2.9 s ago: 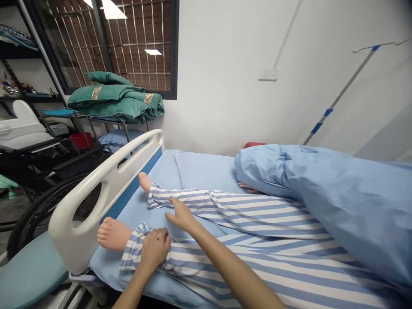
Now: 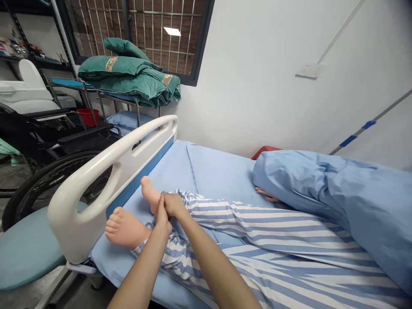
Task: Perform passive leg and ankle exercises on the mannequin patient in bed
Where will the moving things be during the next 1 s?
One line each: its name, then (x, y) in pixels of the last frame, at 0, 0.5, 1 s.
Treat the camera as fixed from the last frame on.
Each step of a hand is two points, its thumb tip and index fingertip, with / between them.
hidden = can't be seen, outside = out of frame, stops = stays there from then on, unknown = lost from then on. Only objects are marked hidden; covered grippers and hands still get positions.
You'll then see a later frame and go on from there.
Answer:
left hand: (163, 196)/(167, 200) (129, 210)/(140, 206) (116, 214)/(123, 209)
right hand: (163, 202)/(162, 198) (164, 203)/(164, 198) (170, 211)/(167, 209)

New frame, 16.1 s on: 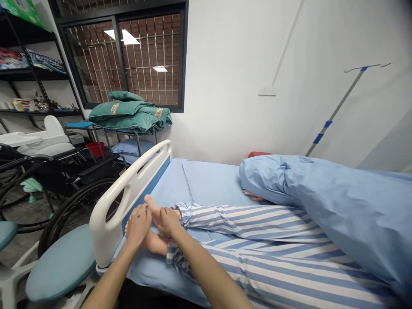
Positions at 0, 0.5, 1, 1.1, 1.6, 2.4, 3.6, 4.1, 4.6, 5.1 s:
left hand: (147, 210)/(149, 208) (152, 196)/(151, 197) (152, 197)/(152, 198) (150, 198)/(151, 199) (151, 197)/(149, 199) (154, 197)/(154, 197) (156, 198)/(154, 200) (152, 198)/(151, 197) unknown

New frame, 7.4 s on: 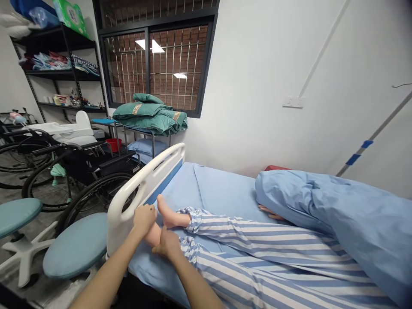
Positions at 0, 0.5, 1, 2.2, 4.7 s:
mannequin's right foot: (169, 215) (169, 215) (169, 215) (169, 215) (165, 206)
left hand: (154, 208)/(151, 212) (147, 211)/(146, 217) (154, 212)/(152, 214) (150, 214)/(147, 216) (170, 214)/(163, 217)
right hand: (154, 253)/(162, 233) (154, 254)/(162, 234) (154, 253)/(162, 234) (155, 252)/(162, 233) (167, 224)/(173, 213)

